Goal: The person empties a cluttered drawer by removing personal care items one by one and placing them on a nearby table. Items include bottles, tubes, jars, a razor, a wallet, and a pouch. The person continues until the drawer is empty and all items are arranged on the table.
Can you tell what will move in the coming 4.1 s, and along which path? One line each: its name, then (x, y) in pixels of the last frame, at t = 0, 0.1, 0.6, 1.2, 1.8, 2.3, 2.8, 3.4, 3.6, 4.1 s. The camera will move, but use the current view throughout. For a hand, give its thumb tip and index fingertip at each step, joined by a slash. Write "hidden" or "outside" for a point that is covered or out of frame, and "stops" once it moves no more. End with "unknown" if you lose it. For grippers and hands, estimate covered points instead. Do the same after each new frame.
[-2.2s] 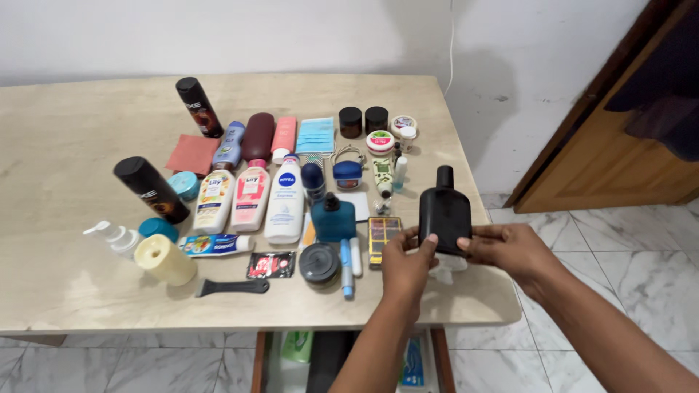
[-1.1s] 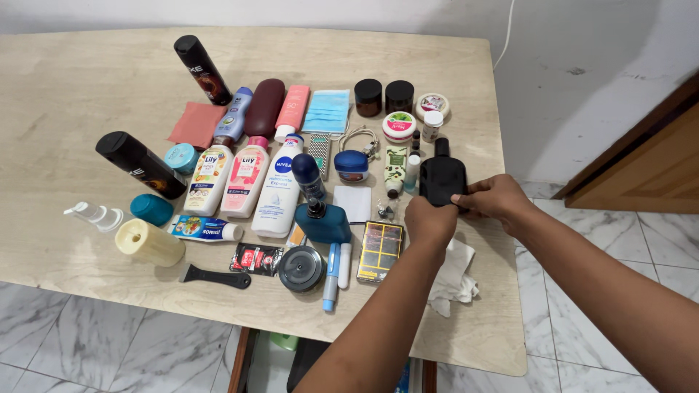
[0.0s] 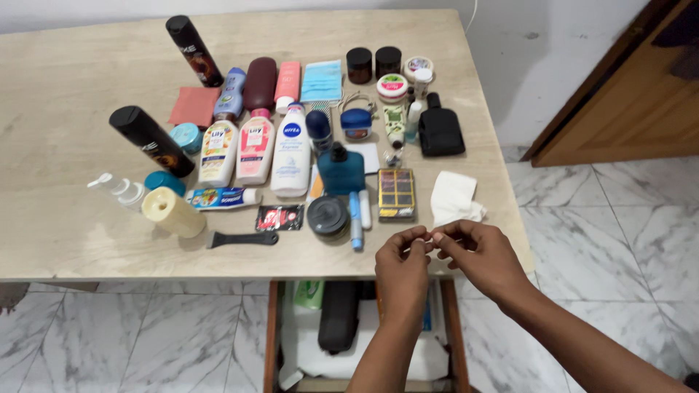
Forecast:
black zippered glasses case: (339, 314) (339, 314) (339, 314) (343, 311) (336, 347) (346, 361) (395, 284) (480, 186) (489, 181) (463, 196)
white tissue: (455, 198) (455, 198) (455, 198) (455, 198) (455, 198) (455, 198) (455, 198) (455, 198) (462, 203) (406, 221)
left hand: (419, 238)/(424, 231) (410, 260)/(416, 252) (353, 325)/(356, 316) (341, 326)/(333, 321) (351, 348)/(344, 358) (352, 383)/(338, 351) (400, 300)/(379, 282) (450, 214)/(445, 184) (463, 227)/(462, 189) (402, 220)/(396, 200)
right hand: (439, 237)/(436, 239) (431, 258)/(428, 261) (395, 340)/(399, 342) (358, 329)/(371, 317) (359, 341)/(362, 352) (366, 376)/(374, 357) (420, 290)/(418, 289) (512, 188)/(500, 203) (523, 182)/(509, 197) (484, 199)/(475, 212)

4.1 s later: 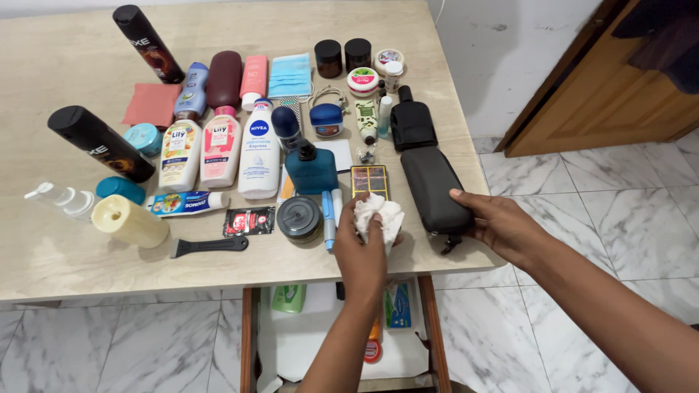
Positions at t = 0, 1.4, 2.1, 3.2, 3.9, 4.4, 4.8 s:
black zippered glasses case: (436, 190) (417, 195) stops
white tissue: (379, 218) (341, 324) (321, 312) outside (506, 268) (510, 221) (502, 213)
green Vaseline lotion bottle: (288, 298) (288, 298) (302, 285) (332, 359) (458, 214) (466, 189) (461, 186)
left hand: (376, 217)/(369, 196) (318, 333)/(323, 330) (316, 295)/(304, 281) (330, 386)/(328, 370) (425, 258)/(415, 237) (438, 216)/(431, 202) (427, 223)/(423, 210)
right hand: (457, 192)/(449, 205) (339, 311)/(338, 303) (309, 293)/(311, 290) (358, 372)/(365, 374) (476, 250)/(481, 237) (481, 210)/(485, 207) (474, 207)/(486, 203)

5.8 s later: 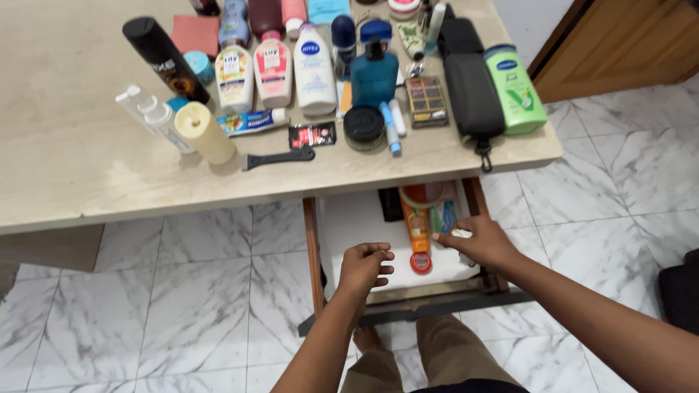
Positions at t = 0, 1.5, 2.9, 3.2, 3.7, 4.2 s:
white tissue: (463, 240) (442, 242) (483, 199) (463, 229) (452, 214) (455, 231)
small round red jar: (421, 262) (408, 234) (438, 135) stops
roll of beige tape: (422, 194) (422, 194) (422, 194) (422, 194) (428, 201) (413, 227)
left hand: (382, 253)/(388, 247) (397, 237)/(391, 232) (422, 190)/(424, 187) (402, 220)/(391, 209) (413, 203)/(405, 201) (391, 233)/(381, 221)
right hand: (438, 238)/(453, 244) (415, 234)/(415, 234) (469, 180)/(461, 182) (445, 215)/(446, 215) (436, 198)/(439, 199) (440, 223)/(438, 222)

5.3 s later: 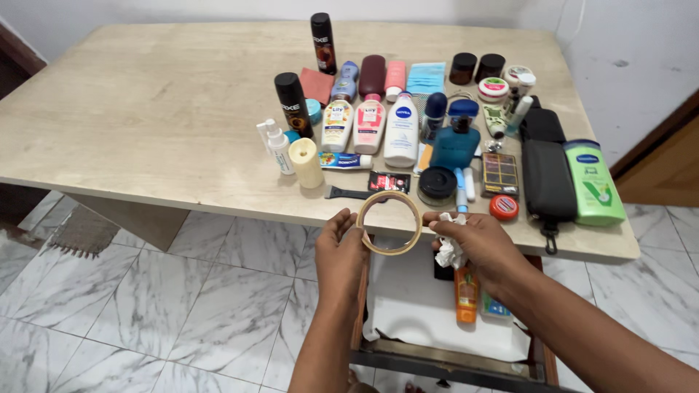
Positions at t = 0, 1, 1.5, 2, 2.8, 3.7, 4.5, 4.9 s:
white tissue: (449, 243) (293, 214) (298, 212) (355, 248) (500, 314) (482, 319) (492, 337) (458, 285)
roll of beige tape: (390, 223) (258, 180) (254, 169) stops
orange Lotus tube: (466, 290) (466, 290) (466, 290) (466, 290) (466, 290) (456, 298) (449, 314) (411, 259)
left hand: (358, 226)/(348, 210) (253, 164)/(259, 160) (243, 167)/(250, 165) (309, 217)/(321, 217) (444, 299)/(442, 301) (458, 316)/(439, 305) (452, 335)/(434, 320) (417, 285)/(400, 264)
right hand: (434, 226)/(423, 223) (281, 200)/(284, 198) (289, 195)/(290, 194) (348, 228)/(346, 228) (484, 313)/(487, 302) (471, 308)/(484, 312) (471, 327)/(464, 321) (437, 275)/(429, 273)

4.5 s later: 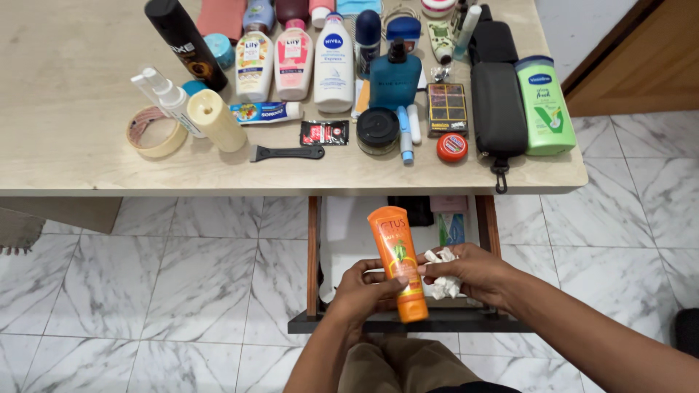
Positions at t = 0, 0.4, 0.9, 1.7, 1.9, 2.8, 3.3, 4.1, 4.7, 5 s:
white tissue: (442, 276) (405, 233) (252, 56) (270, 74) (292, 93) (397, 206) (452, 248) (443, 249) (434, 250) (428, 237)
orange Lotus tube: (399, 262) (353, 215) outside (181, 52) (181, 52) (154, 48) stops
blue-green floss pick box: (451, 228) (451, 228) (451, 228) (451, 228) (451, 228) (451, 228) (451, 228) (447, 259) (416, 242) (393, 235)
left hand: (403, 282)/(388, 267) (361, 241)/(345, 219) (185, 58)/(153, 19) (198, 77)/(175, 61) (200, 79)/(178, 64) (279, 188)/(284, 182) (388, 254)/(393, 245) (396, 262)/(397, 251) (408, 252)/(386, 242) (387, 245)/(369, 239)
right hand: (422, 270)/(416, 264) (383, 226)/(376, 224) (224, 43)/(226, 33) (242, 53)/(252, 46) (267, 71)/(275, 69) (379, 190)/(375, 184) (442, 273)/(446, 238) (463, 282)/(449, 234) (416, 275)/(434, 216) (400, 255)/(413, 206)

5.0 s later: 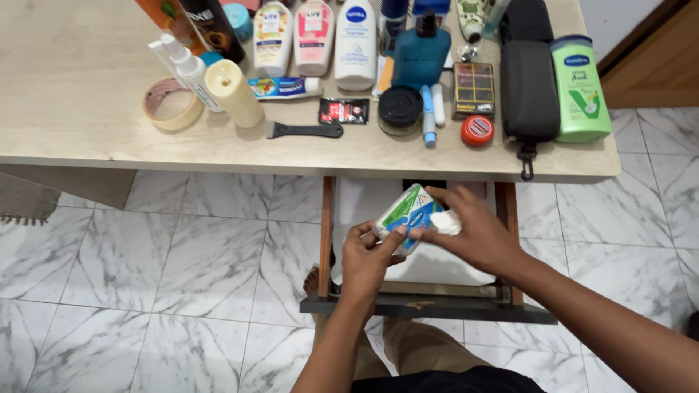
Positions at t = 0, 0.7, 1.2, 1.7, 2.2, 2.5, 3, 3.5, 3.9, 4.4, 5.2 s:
white tissue: (444, 223) (332, 166) (296, 170) (294, 157) (308, 168) (354, 184) (447, 230) (469, 212) (463, 208) hidden hidden
blue-green floss pick box: (410, 218) (260, 145) (233, 140) (234, 130) (223, 128) stops
black wallet: (424, 183) (424, 183) (424, 183) (424, 183) (424, 183) (424, 183) (424, 183) (424, 183) (440, 203) (439, 203) (410, 220)
flat pink pouch: (467, 188) (467, 188) (467, 188) (467, 188) (467, 188) (467, 188) (467, 188) hidden hidden hidden (449, 217)
left hand: (400, 229)/(381, 223) (244, 144)/(238, 154) (225, 135)/(219, 141) (227, 127)/(222, 136) (228, 137)/(220, 147) (308, 160)/(304, 167) (393, 212)/(392, 213) (419, 196)/(415, 197) (436, 196)/(432, 198) (435, 202)/(426, 185) (392, 275)/(395, 263)
right hand: (414, 239)/(430, 191) (301, 144)/(306, 150) (269, 154)/(283, 158) (269, 140)/(280, 143) (279, 134)/(290, 149) (326, 156)/(334, 172) (424, 224)/(433, 215) (474, 189)/(466, 193) (493, 184)/(477, 191) (445, 183)/(464, 165) (443, 233)/(472, 215)

